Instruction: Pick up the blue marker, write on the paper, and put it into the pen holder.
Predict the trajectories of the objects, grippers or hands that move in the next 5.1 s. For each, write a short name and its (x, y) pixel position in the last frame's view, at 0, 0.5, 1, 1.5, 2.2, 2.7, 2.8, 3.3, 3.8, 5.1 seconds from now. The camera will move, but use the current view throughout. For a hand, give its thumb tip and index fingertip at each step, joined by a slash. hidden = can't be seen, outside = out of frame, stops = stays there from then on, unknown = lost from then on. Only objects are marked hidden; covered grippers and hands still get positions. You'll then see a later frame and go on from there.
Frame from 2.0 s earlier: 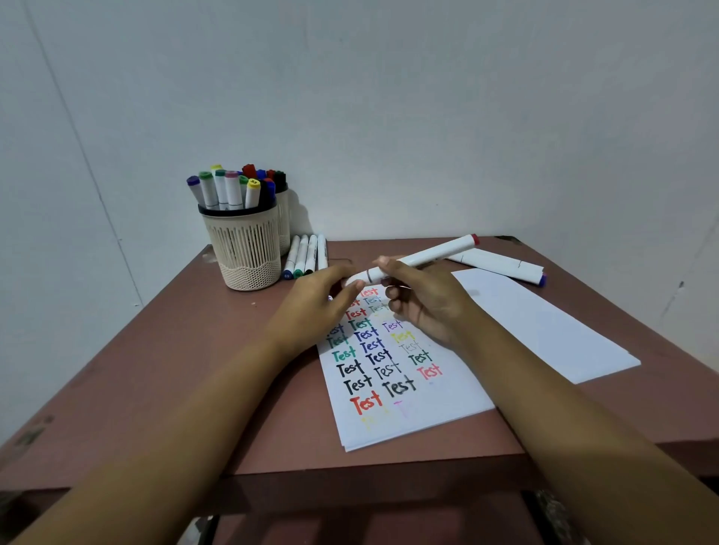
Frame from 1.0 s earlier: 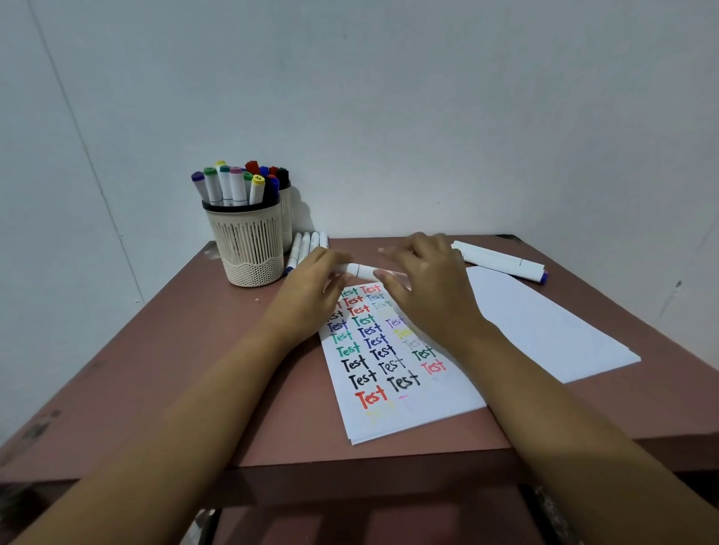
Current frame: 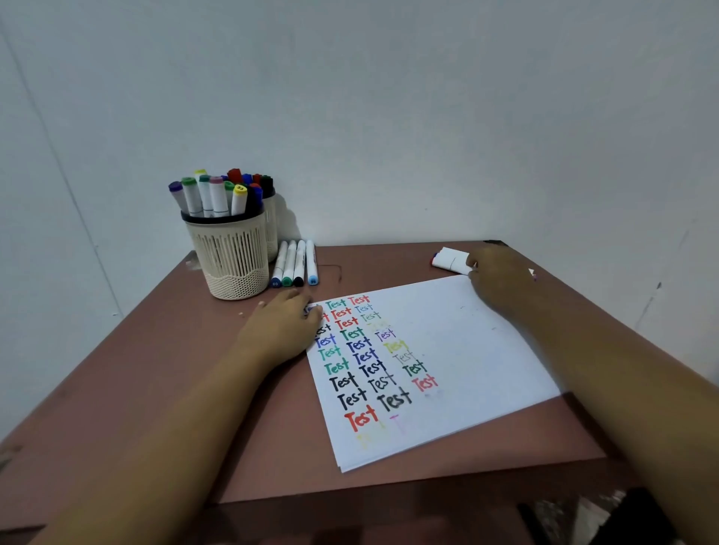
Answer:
white marker with red ends: (465, 267) (483, 276) stops
white marker with light blue ends: (311, 262) (311, 262) (306, 261) (351, 261) (398, 280) (397, 278) (403, 276) (477, 284) (511, 323) (498, 330)
white cap with light blue end: hidden hidden hidden hidden hidden (326, 304) (326, 303) (313, 297) (312, 305) (315, 307)
left hand: (320, 303)/(311, 292) (320, 304)/(313, 294) (319, 303)/(312, 297) (316, 285)/(302, 252) (355, 300)/(353, 289) (363, 292)/(355, 279) (366, 295)/(351, 279) (311, 293)/(320, 279) (318, 309)/(314, 296) (324, 306)/(311, 299)
right hand: (489, 274)/(480, 273) (346, 258)/(350, 265) (311, 271)/(321, 272) (409, 245)/(391, 246) (373, 270)/(373, 282) (376, 263)/(379, 277) (383, 261)/(387, 275) (408, 276)/(417, 288) (438, 340)/(457, 351) (433, 349)/(450, 361)

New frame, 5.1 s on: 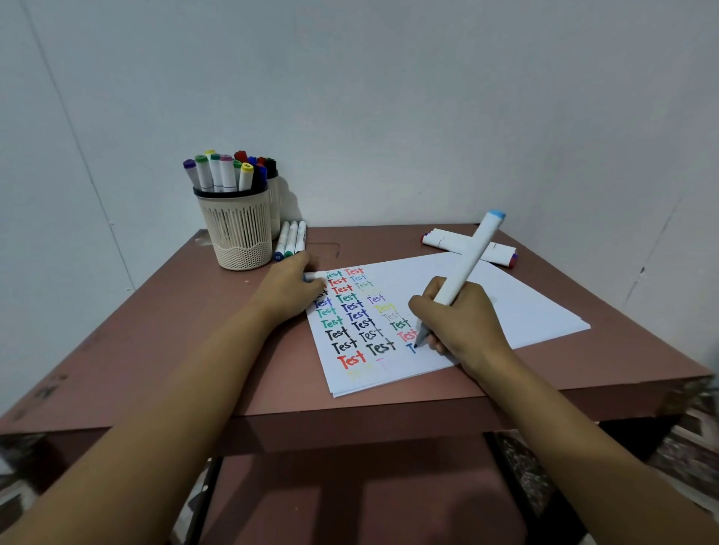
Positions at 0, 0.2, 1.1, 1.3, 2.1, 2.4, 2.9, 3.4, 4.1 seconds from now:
white marker with light blue ends: (462, 274) (462, 273) (463, 273) (474, 269) (486, 269) (497, 245) (417, 231) (394, 239) (391, 246)
white cap with light blue end: (315, 275) (315, 276) (314, 276) (314, 275) (317, 272) (329, 262) (336, 259) (342, 258) (344, 265)
left hand: (322, 275)/(311, 269) (323, 275)/(313, 268) (323, 275)/(312, 268) (324, 275)/(313, 266) (323, 272)/(316, 267) (338, 259)/(338, 247) (345, 257)/(343, 245) (352, 259)/(349, 245) (356, 268)/(353, 263)
right hand: (417, 306)/(430, 314) (418, 305)/(428, 311) (420, 301)/(432, 309) (428, 299)/(434, 308) (439, 292)/(450, 300) (428, 237)/(434, 258) (374, 234)/(374, 238) (358, 235)/(363, 246) (354, 247)/(361, 255)

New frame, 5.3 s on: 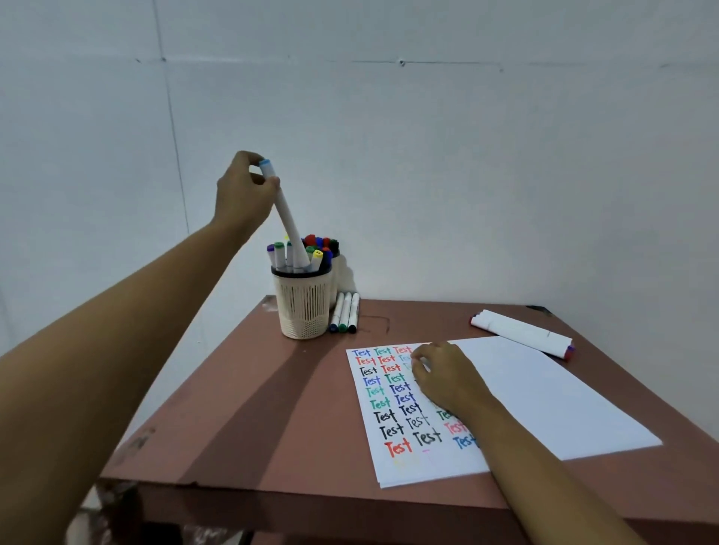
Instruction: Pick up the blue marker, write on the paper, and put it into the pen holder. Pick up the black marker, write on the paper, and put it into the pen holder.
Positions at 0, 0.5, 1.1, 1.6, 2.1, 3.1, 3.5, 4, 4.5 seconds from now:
white marker with light blue ends: (284, 212) (301, 246) (308, 259) stops
white marker with black ends: (354, 312) (354, 312) (354, 312) (354, 312) (372, 309) (417, 333) (426, 336) (453, 321) (487, 329)
left hand: (274, 175)/(263, 159) (303, 245)/(299, 233) (346, 336)/(348, 321) (355, 347)/(352, 340) (352, 348)/(349, 344) (383, 350)/(379, 345) (394, 355)/(389, 347) (394, 341)/(378, 325) (357, 347)/(361, 327)
right hand: (415, 352)/(410, 350) (416, 350)/(411, 349) (411, 351)/(413, 353) (357, 318)/(366, 329) (378, 308)/(385, 318) (424, 319)/(418, 328) (410, 335)/(404, 340) (441, 312)/(435, 322) (429, 338)/(453, 347)

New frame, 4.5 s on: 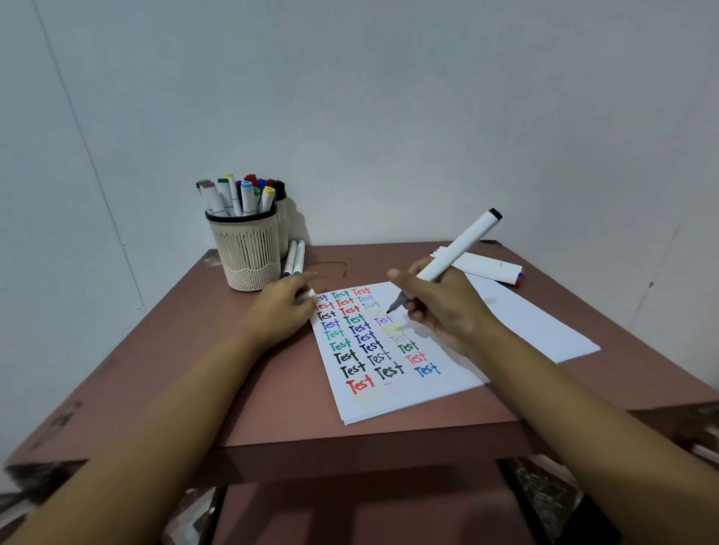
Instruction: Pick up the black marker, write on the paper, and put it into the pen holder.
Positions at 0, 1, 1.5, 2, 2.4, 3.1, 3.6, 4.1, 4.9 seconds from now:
white marker with black ends: (446, 258) (482, 309) (496, 307) (480, 309) (489, 307) (492, 304) (489, 304) (518, 283) (422, 244)
white cap with black end: (306, 294) (307, 300) (308, 299) (307, 300) (308, 300) (307, 300) (307, 299) (309, 288) (340, 289)
left hand: (313, 292)/(316, 272) (319, 299)/(318, 290) (320, 298)/(318, 290) (319, 297)/(318, 293) (319, 296)/(318, 291) (319, 298)/(319, 287) (319, 298)/(320, 287) (316, 284)/(320, 271) (353, 289)/(351, 281)
right hand: (387, 274)/(412, 280) (432, 338)/(445, 345) (434, 335)/(448, 348) (432, 337)/(443, 347) (439, 337)/(451, 345) (445, 333)/(455, 343) (445, 331)/(456, 342) (452, 286)/(471, 309) (379, 230)/(377, 271)

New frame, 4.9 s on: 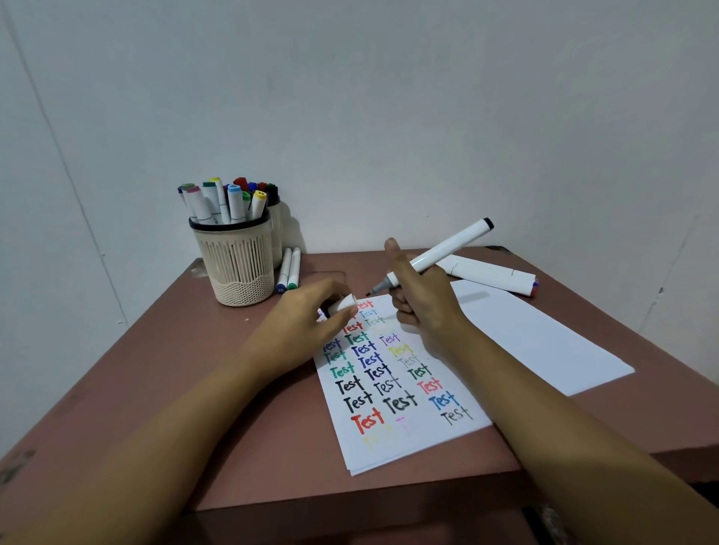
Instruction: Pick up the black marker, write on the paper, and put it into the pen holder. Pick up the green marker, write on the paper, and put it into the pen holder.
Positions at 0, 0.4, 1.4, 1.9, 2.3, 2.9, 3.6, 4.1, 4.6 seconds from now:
white marker with black ends: (434, 255) (404, 272) (400, 283) (383, 273) (250, 191) (217, 178) (221, 207) stops
left hand: (355, 305)/(352, 295) (364, 307)/(360, 294) (366, 315)/(344, 328) (340, 280)/(338, 277) (219, 156)/(203, 134) (209, 150)/(193, 112) (307, 287)/(293, 259) (317, 318)/(301, 296) (316, 317)/(301, 297)
right hand: (384, 239)/(382, 286) (352, 264)/(373, 290) (369, 287)/(384, 296) (381, 240)/(360, 282) (371, 295)/(370, 297) (366, 305)/(364, 307) (360, 315)/(364, 312) (296, 277)/(294, 268) (305, 265)/(294, 262)

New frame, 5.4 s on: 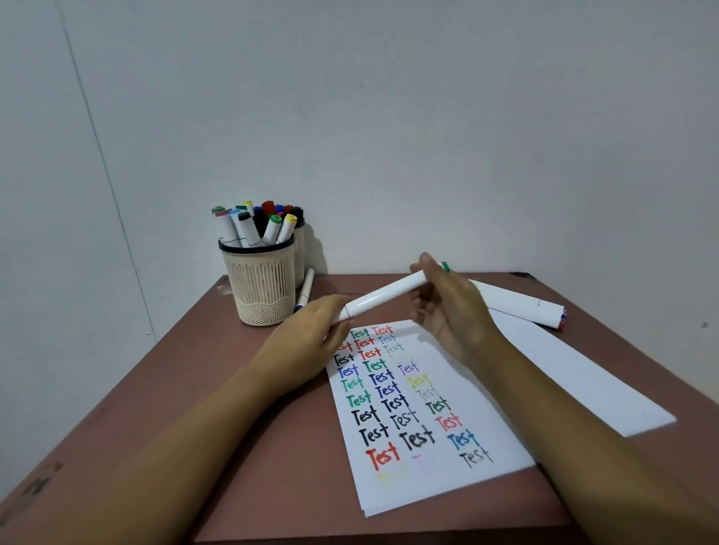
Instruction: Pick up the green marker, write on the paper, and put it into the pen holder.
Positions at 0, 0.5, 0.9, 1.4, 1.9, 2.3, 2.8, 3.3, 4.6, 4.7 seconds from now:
white marker with green ends: (388, 293) (396, 294) (393, 296) (449, 268) (447, 281) (438, 286) (438, 286) (440, 284) (446, 282) (444, 279)
left hand: (352, 317)/(359, 295) (364, 319)/(362, 304) (365, 316)/(365, 302) (338, 297)/(342, 300) (332, 313)/(337, 292) (337, 324)/(337, 302) (337, 324)/(338, 313) stops
right hand: (414, 260)/(408, 272) (367, 292)/(370, 301) (365, 295)/(364, 301) (435, 251)/(436, 262) (415, 302)/(418, 297) (408, 307)/(412, 304) (408, 306)/(412, 305) (410, 305)/(416, 309) (414, 301)/(421, 305) (412, 299)/(424, 303)

